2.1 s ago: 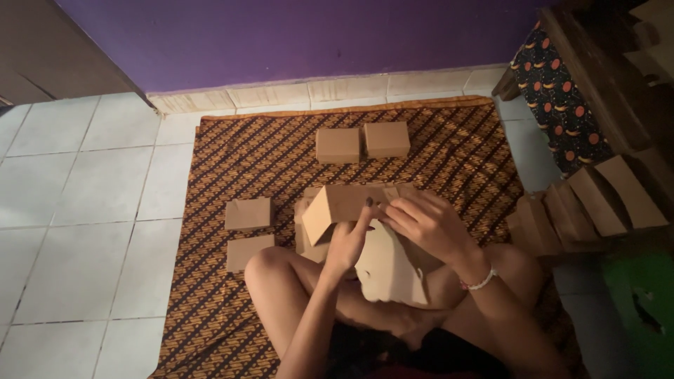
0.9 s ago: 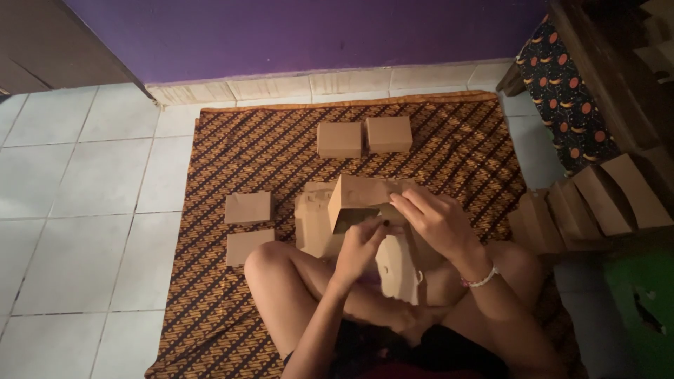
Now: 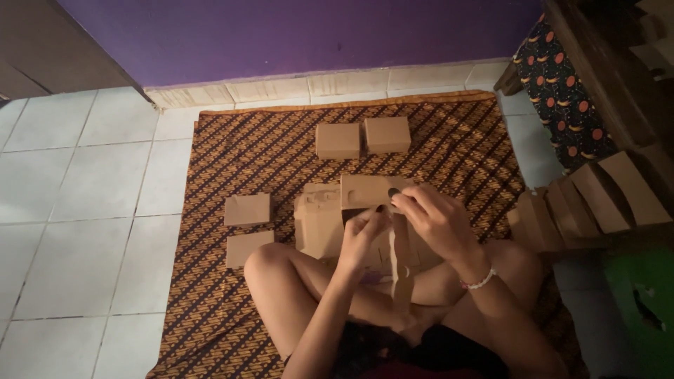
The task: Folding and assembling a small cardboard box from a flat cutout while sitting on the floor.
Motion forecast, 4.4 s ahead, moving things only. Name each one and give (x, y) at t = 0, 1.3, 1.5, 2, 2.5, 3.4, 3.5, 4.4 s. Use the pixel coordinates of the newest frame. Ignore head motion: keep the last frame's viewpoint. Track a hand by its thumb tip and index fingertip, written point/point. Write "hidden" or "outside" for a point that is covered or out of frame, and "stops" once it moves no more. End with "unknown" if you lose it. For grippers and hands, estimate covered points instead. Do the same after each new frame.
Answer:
small brown cardboard box: (379, 213) (380, 208) (380, 208) (378, 206) (377, 208) (352, 195) (346, 193) (364, 219)
left hand: (380, 214)/(392, 218) (381, 208)/(392, 206) (381, 208)/(392, 208) (387, 208)/(389, 204) (367, 203)/(379, 205) (333, 202)/(353, 190) (329, 201)/(351, 188) (341, 202)/(352, 201)
right hand: (395, 198)/(400, 202) (399, 198)/(402, 203) (396, 199)/(401, 204) (398, 197)/(399, 201) (399, 198)/(401, 203) (399, 219)/(400, 202) (392, 231)/(404, 218) (399, 214)/(407, 217)

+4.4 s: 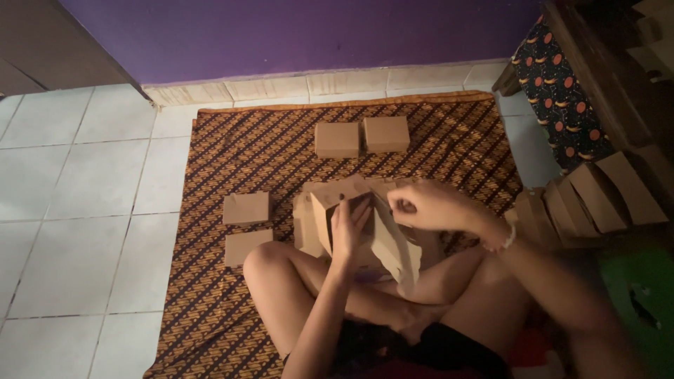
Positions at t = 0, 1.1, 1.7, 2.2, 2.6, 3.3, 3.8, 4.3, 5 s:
small brown cardboard box: (363, 219) (372, 213) (366, 219) (363, 219) (362, 217) (360, 213) (359, 210) (355, 209) (353, 208)
left hand: (340, 201)/(351, 201) (403, 223)/(407, 224) (391, 211)/(397, 211) (390, 207)/(393, 208) (388, 208)/(392, 209) (392, 205)/(394, 209) (384, 206)/(388, 206) (378, 200)/(381, 208) (378, 201)/(371, 213)
right hand: (398, 214)/(406, 217) (404, 193)/(413, 198) (403, 201)/(412, 202) (399, 199)/(409, 203) (400, 199)/(407, 202) (398, 200)/(405, 198) (399, 191)/(390, 183) (397, 198)/(400, 198) (402, 218)/(400, 215)

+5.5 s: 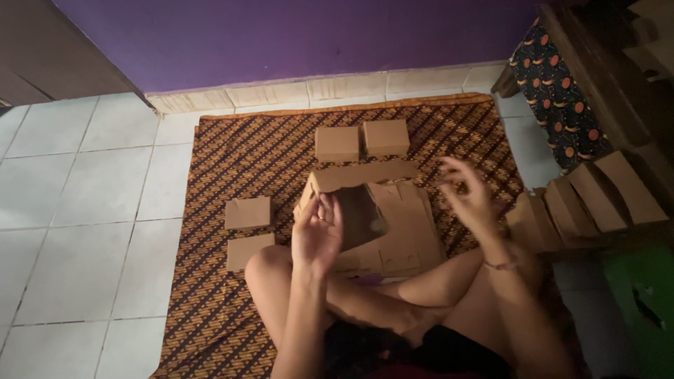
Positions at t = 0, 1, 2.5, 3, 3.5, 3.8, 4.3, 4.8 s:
small brown cardboard box: (350, 205) (354, 206) (368, 206) (363, 206) (359, 209) (357, 209) (364, 206) (366, 205)
left hand: (313, 199)/(314, 196) (295, 203)/(316, 194) (371, 202)/(366, 188) (375, 212)/(372, 192) (379, 209)/(376, 192) (376, 209)/(372, 192) (379, 211)/(369, 191) (382, 215)/(374, 192)
right hand: (441, 182)/(442, 158) (406, 178)/(404, 168) (393, 192)/(396, 189) (394, 194)/(397, 191) (391, 195)/(394, 193) (387, 196)/(389, 193) (388, 195)/(392, 195) (386, 200)/(389, 200)

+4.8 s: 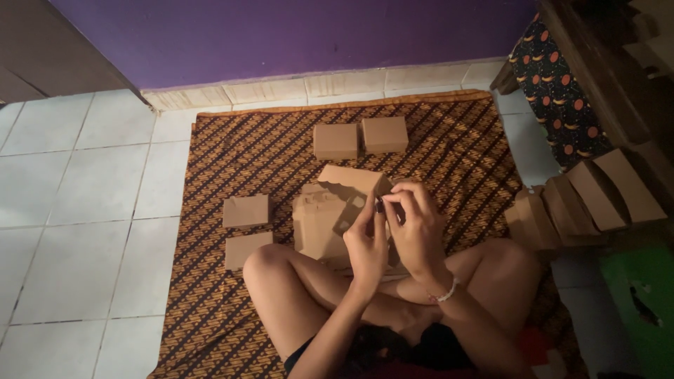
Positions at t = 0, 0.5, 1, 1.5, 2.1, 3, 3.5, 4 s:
small brown cardboard box: (363, 205) (361, 203) (370, 219) (380, 207) (377, 213) (366, 225) (358, 225) (358, 225)
left hand: (380, 215)/(372, 192) (377, 210)/(370, 187) (388, 210)/(390, 189) (299, 228)/(296, 210) (330, 234)/(341, 227) (335, 226)/(328, 216) (322, 221)/(341, 217) (331, 218)/(353, 214)
right hand: (384, 200)/(387, 200) (382, 207)/(383, 197) (400, 202)/(396, 168) (438, 173)/(429, 162) (429, 181)/(432, 177) (413, 221)/(410, 195) (410, 232)/(400, 202) (402, 222)/(389, 202)

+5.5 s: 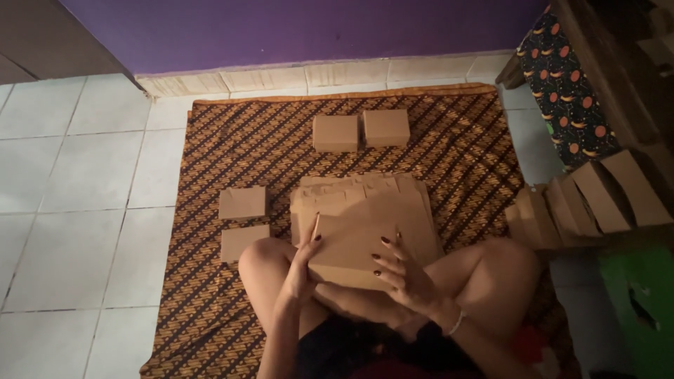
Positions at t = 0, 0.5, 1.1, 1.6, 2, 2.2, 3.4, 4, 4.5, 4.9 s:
small brown cardboard box: (353, 251) (372, 250) (419, 187) (411, 175) (388, 174) stops
brown cardboard box cutout: (363, 222) (363, 222) (363, 222) (363, 222) (363, 222) (363, 222) (351, 236) (350, 226) (363, 205) (340, 245)
left hand: (317, 243)/(318, 214) (344, 251)/(326, 221) (351, 298)/(376, 296) (360, 326)/(382, 323) (356, 315)/(382, 314) (352, 307)/(380, 307) (336, 280)/(356, 275) (337, 286)/(351, 281) (333, 239)/(319, 218) (347, 244)/(320, 208)
right hand: (375, 282)/(375, 272) (403, 260)/(386, 256) (429, 201)/(428, 200) (422, 194)/(420, 193) (418, 190)/(420, 188) (421, 197)/(423, 193) (409, 246)/(417, 246) (399, 229)/(398, 224) (387, 229)/(390, 228) (354, 272)/(354, 262)

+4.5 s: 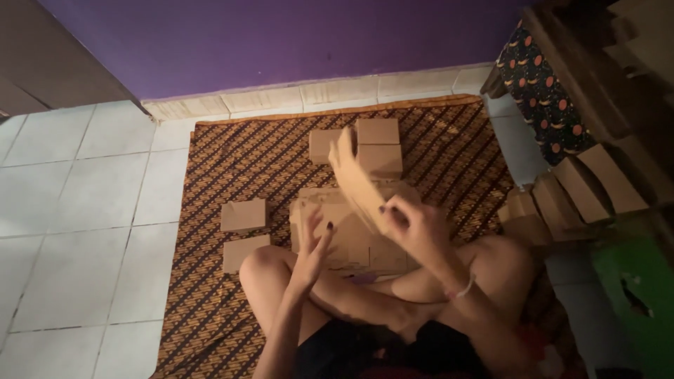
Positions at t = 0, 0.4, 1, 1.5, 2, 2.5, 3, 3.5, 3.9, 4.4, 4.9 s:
brown cardboard box cutout: (360, 189) (340, 230) (339, 246) (359, 227) (365, 216) (364, 207) (354, 211) (353, 212) (351, 212) (344, 213) (342, 216)
left hand: (333, 225)/(319, 207) (346, 229)/(319, 196) (319, 227)/(325, 207) (333, 228)/(350, 215) (331, 218)/(323, 218) (362, 218)/(351, 202) (380, 222)/(368, 207) (381, 225)/(372, 208) (380, 223)/(372, 206) (375, 220)/(369, 203) (386, 225)/(375, 197)
right hand: (384, 212)/(387, 211) (355, 256)/(355, 247) (390, 223)/(385, 202) (406, 186)/(394, 169) (403, 191)/(399, 191) (409, 193)/(409, 192) (397, 204)/(401, 205) (394, 205)/(396, 205) (390, 206)/(389, 207) (391, 205)/(394, 207) (386, 201)/(389, 201)

